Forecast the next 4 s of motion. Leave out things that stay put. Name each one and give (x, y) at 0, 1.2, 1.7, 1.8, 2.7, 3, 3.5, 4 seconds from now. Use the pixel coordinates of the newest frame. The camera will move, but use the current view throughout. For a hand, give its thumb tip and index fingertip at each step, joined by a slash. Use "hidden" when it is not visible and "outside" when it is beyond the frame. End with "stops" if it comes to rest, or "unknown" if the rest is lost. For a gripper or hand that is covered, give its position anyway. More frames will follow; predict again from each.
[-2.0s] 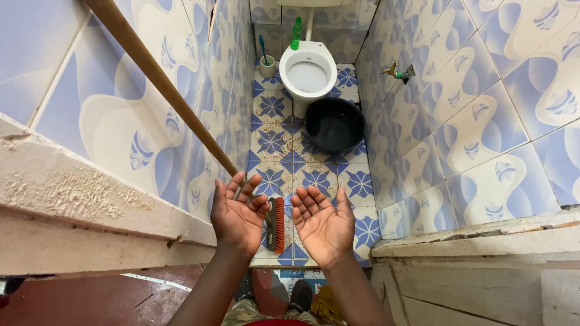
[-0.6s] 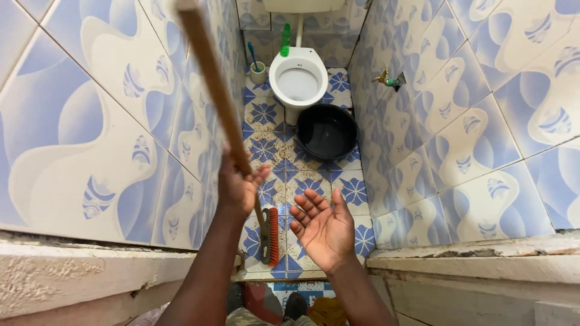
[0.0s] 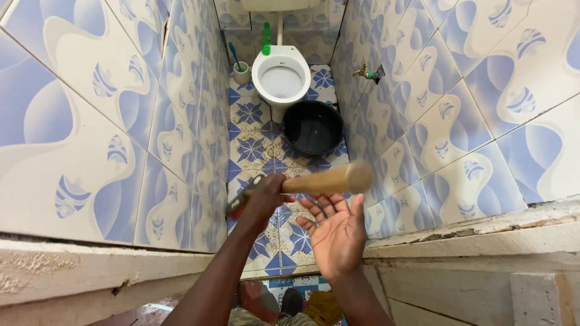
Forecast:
wooden-handled broom with red bristles: (288, 186) (279, 220) (251, 220) (243, 222) (282, 193) (282, 193) (273, 181) (275, 175)
left hand: (281, 176)/(290, 182) (291, 227)/(296, 244) (265, 238)/(276, 239) (256, 247)/(269, 242) (310, 228)/(294, 235) (314, 233)/(296, 241) (307, 218)/(294, 225) (308, 215)/(293, 221)
right hand: (364, 196)/(323, 191) outside/(302, 307) (266, 321)/(265, 308) (256, 320)/(257, 315) (298, 268)/(301, 264) (298, 296)/(301, 276) (287, 270)/(293, 254) (292, 255)/(297, 243)

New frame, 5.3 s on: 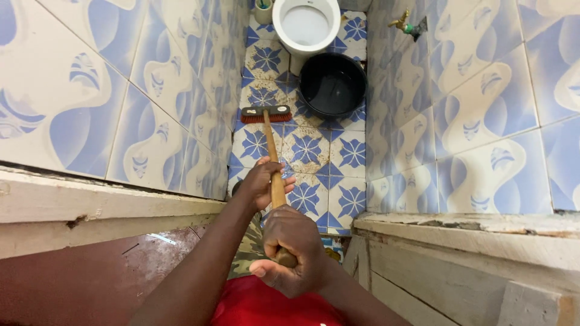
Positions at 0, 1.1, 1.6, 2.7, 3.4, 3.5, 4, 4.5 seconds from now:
wooden-handled broom with red bristles: (273, 152) (257, 74) (256, 66) (271, 48) (261, 31) (266, 31) (283, 24) (268, 9)
left hand: (281, 164)/(270, 156) (275, 112)/(269, 102) (271, 110)/(269, 103) (289, 88)/(284, 81) (276, 76)/(278, 73) (281, 76)/(285, 72) (294, 62)/(293, 62) (283, 54)/(283, 50)
right hand: (255, 268)/(280, 257) (243, 124)/(256, 138) (242, 136)/(250, 130) (265, 89)/(277, 93) (244, 65)/(262, 79) (251, 67)/(271, 81) (284, 52)/(291, 73) (263, 30)/(272, 49)

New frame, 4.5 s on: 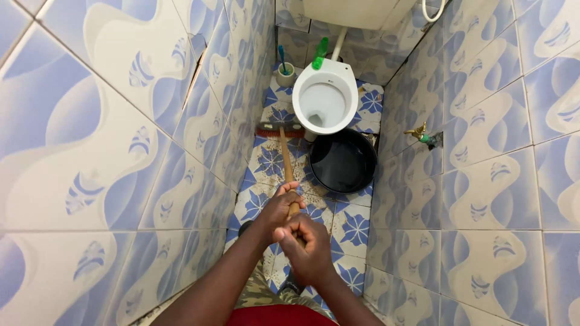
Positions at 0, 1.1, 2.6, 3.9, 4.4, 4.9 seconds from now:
wooden-handled broom with red bristles: (288, 168) (283, 130) (293, 140) (300, 167) (294, 165) (294, 165)
left hand: (297, 198)/(298, 184) (289, 163)/(291, 159) (300, 169)/(300, 179) (299, 186)/(307, 178) (311, 228)/(308, 218) (314, 228)/(306, 226)
right hand: (279, 232)/(286, 239) (273, 169)/(276, 182) (292, 188)/(293, 204) (317, 206)/(309, 220) (299, 222)/(297, 233) (272, 242)/(292, 249)

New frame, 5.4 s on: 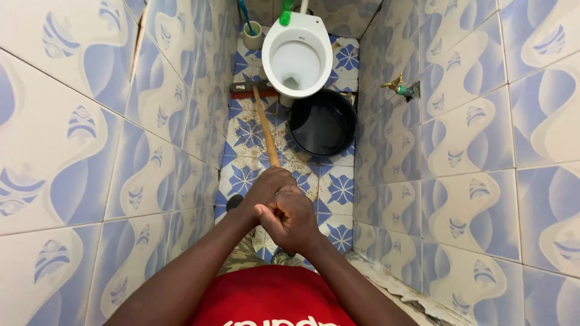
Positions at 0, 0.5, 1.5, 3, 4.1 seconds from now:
wooden-handled broom with red bristles: (268, 138) (273, 135) (267, 136) (266, 142) (234, 96)
left hand: (297, 199)/(294, 197) (304, 197)/(296, 191) (304, 194)/(287, 194) (304, 201)/(286, 202) (272, 159)/(257, 161)
right hand: (257, 210)/(275, 217) (271, 202)/(286, 208) (261, 209)/(274, 215) (258, 224)/(269, 225) (223, 171)/(232, 175)

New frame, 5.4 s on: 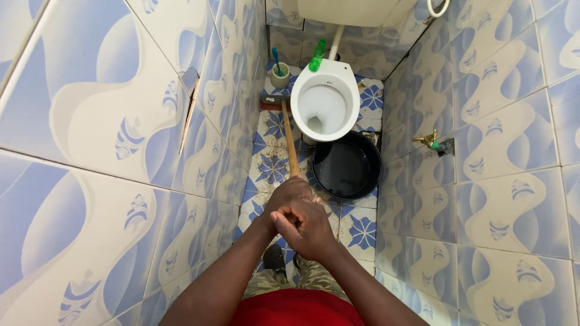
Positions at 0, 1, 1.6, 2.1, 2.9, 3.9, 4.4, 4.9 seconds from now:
wooden-handled broom with red bristles: (291, 149) (288, 178) (293, 194) (297, 207) (317, 254) (278, 257) (281, 286) (296, 270)
left hand: (320, 202)/(302, 205) (319, 233)/(298, 237) (314, 248)/(299, 249) (322, 258)/(305, 260) (342, 305)/(326, 309) (308, 313)/(290, 315) outside (324, 319)/(308, 322)
right hand: (275, 217)/(281, 219) (266, 256)/(273, 257) (269, 275)/(274, 276) (278, 293)/(282, 292) outside outside outside outside

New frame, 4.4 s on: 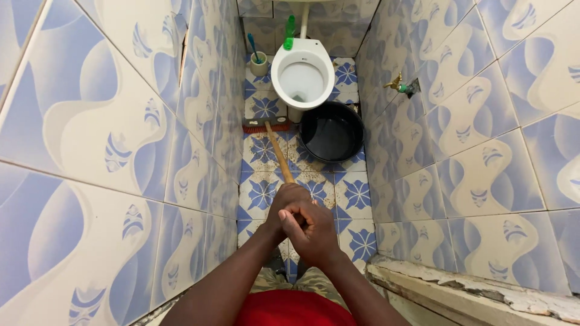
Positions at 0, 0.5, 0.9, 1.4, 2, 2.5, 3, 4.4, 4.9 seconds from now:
wooden-handled broom with red bristles: (281, 159) (292, 153) (295, 155) (289, 153) (282, 159) (277, 163) (287, 163) (298, 141) (310, 141)
left hand: (315, 210)/(299, 210) (323, 200)/(310, 206) (307, 196)/(309, 184) (293, 176)/(299, 179) (285, 167)/(297, 182) (287, 167)/(298, 180) (276, 169)/(291, 180) (290, 161)/(300, 170) (316, 164)/(315, 161)
right hand: (284, 214)/(287, 217) (292, 216)/(296, 219) (295, 221)/(300, 223) (281, 220)/(288, 224) (270, 231)/(278, 234) (269, 231)/(277, 235) (284, 226)/(296, 233) (301, 188)/(314, 196) (348, 190)/(340, 201)

